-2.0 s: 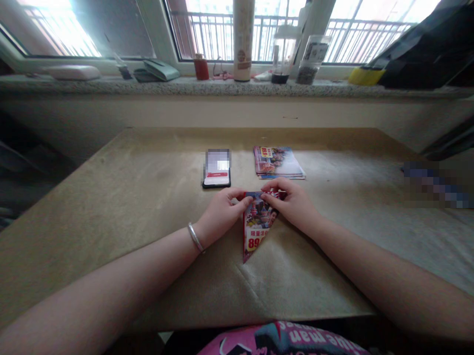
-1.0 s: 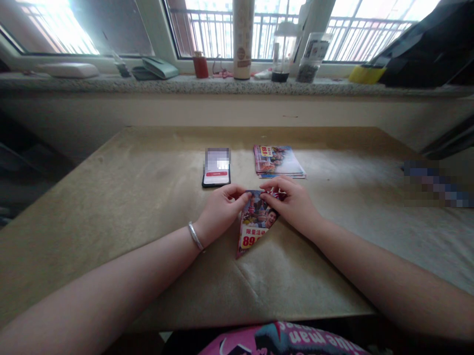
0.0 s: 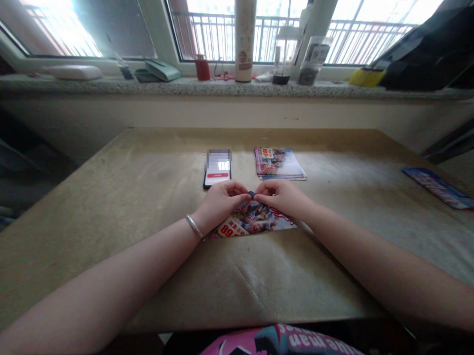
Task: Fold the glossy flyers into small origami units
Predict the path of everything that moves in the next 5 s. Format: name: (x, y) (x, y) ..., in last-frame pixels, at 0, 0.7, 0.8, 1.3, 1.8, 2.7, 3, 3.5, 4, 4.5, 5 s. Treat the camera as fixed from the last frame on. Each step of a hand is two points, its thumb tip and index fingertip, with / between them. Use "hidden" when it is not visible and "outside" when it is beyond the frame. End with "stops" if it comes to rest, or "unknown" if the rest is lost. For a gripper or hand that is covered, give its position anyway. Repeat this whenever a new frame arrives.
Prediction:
single colorful glossy flyer: (253, 218) (251, 220) (252, 219) (260, 208) stops
left hand: (251, 197)/(247, 196) (251, 199)/(249, 198) (251, 198)/(248, 197) (251, 207)/(260, 211) (245, 211)/(259, 212) (246, 225)/(257, 214) (247, 228)/(258, 211) (254, 228)/(263, 209) (253, 225)/(262, 220) (250, 235)/(259, 215) (251, 224)/(256, 214)
right hand: (254, 198)/(258, 201) (252, 197)/(253, 199) (252, 197)/(253, 198) (258, 190)/(258, 193) (260, 189)/(260, 192) (259, 190)/(260, 192) (259, 191)/(259, 192) (256, 189)/(256, 191) (257, 191)/(256, 189) (263, 222)/(262, 202) (255, 215)/(257, 200)

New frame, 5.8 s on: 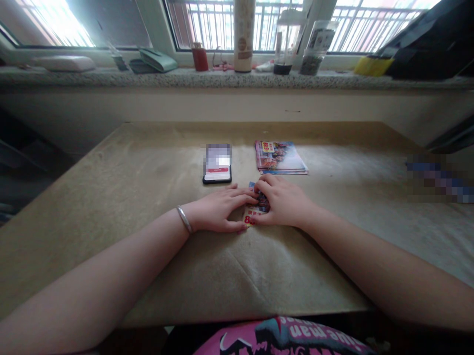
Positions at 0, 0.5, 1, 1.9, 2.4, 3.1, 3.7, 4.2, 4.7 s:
single colorful glossy flyer: (260, 202) (260, 204) (263, 201) (265, 199) (251, 187) (261, 203) (259, 204) (256, 204) (257, 200)
left hand: (247, 230)/(259, 205) (245, 233)/(258, 204) (245, 233)/(260, 204) (246, 231)/(265, 213) (246, 208)/(259, 190) (246, 209)/(251, 204) (248, 211)/(253, 195) (244, 214)/(255, 189) (249, 208)/(254, 188)
right hand: (250, 218)/(257, 196) (248, 222)/(257, 196) (259, 216)/(276, 190) (303, 186)/(303, 189) (272, 198)/(274, 188) (268, 201)/(268, 186) (262, 227)/(257, 187) (268, 216)/(258, 192) (263, 218)/(258, 204)

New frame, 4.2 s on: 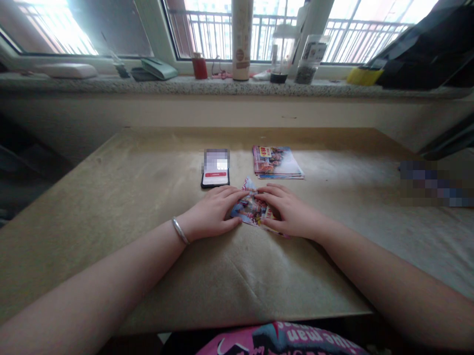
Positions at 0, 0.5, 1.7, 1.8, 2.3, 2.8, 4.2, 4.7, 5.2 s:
single colorful glossy flyer: (252, 209) (253, 206) (267, 200) (267, 201) (264, 205) (260, 206) (257, 204) (262, 210) (265, 214)
left hand: (241, 220)/(251, 195) (245, 213)/(250, 194) (244, 216)/(245, 216) (242, 216)/(245, 217) (236, 211)/(246, 212) (239, 210)/(241, 209) (239, 212)/(249, 210) (242, 217)/(255, 213) (246, 226)/(259, 214)
right hand: (263, 221)/(254, 197) (259, 223)/(254, 210) (286, 192)/(285, 169) (286, 192)/(286, 169) (284, 199)/(283, 192) (283, 207)/(260, 204) (288, 211)/(283, 217) (286, 203)/(286, 210) (273, 196)/(272, 200)

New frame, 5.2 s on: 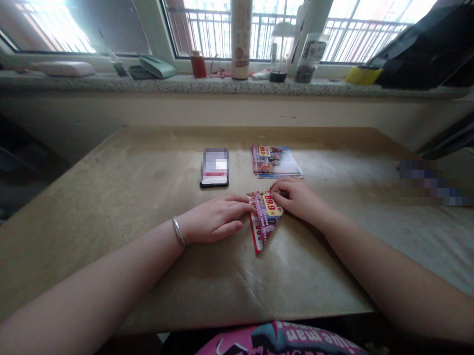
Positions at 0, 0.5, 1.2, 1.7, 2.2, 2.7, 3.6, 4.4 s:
single colorful glossy flyer: (264, 213) (261, 213) (258, 214) (252, 211) (247, 204) (248, 203) (250, 209) (257, 210)
left hand: (245, 225)/(258, 213) (247, 223)/(257, 211) (247, 214)/(254, 205) (248, 195)/(248, 196) (244, 193)/(246, 193) (246, 193)/(244, 197) (249, 199)/(245, 204) (245, 202)/(248, 198)
right hand: (272, 195)/(271, 199) (265, 193)/(264, 196) (259, 198)/(259, 195) (258, 193)/(260, 192) (258, 195)/(255, 196) (257, 198)/(254, 199) (253, 197)/(252, 199) (251, 187)/(254, 189)

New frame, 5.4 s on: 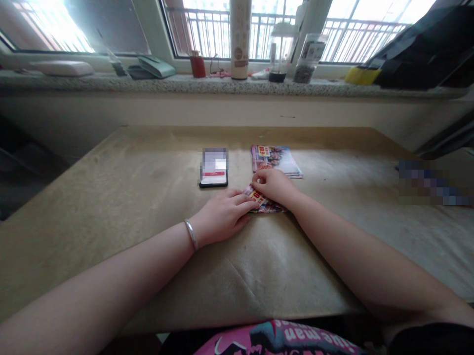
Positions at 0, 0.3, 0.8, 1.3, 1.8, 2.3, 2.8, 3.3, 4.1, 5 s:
left hand: (249, 217)/(260, 208) (248, 218)/(259, 213) (244, 226)/(261, 217) (246, 225)/(261, 217) (244, 225)/(260, 217) (246, 219)/(259, 217) (242, 212)/(257, 212) stops
right hand: (253, 183)/(253, 185) (254, 184)/(254, 186) (254, 184)/(253, 186) (267, 201)/(265, 200) (268, 215)/(260, 219) (269, 214)/(259, 219) (265, 211)/(258, 214) (269, 210)/(260, 216) (289, 210)/(280, 214) (304, 209)/(297, 214)

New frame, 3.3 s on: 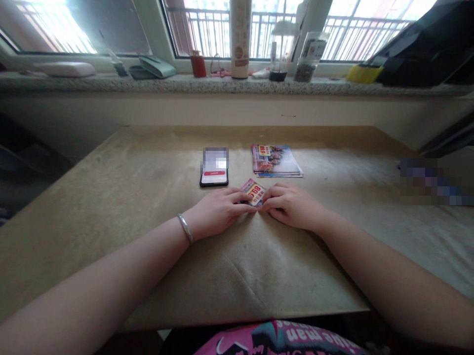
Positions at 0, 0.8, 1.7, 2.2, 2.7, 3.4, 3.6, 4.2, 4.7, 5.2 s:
left hand: (243, 211)/(260, 210) (243, 212)/(257, 211) (242, 212)/(258, 211) (243, 210)/(256, 204) (246, 211)/(260, 208) (236, 215)/(250, 210) (232, 218)/(247, 210) (222, 221)/(242, 209) (215, 217)/(234, 209) (213, 214)/(228, 212)
right hand: (268, 209)/(260, 214) (288, 208)/(280, 213) (304, 207)/(297, 212) (272, 211)/(264, 208) (267, 206)/(261, 210) stops

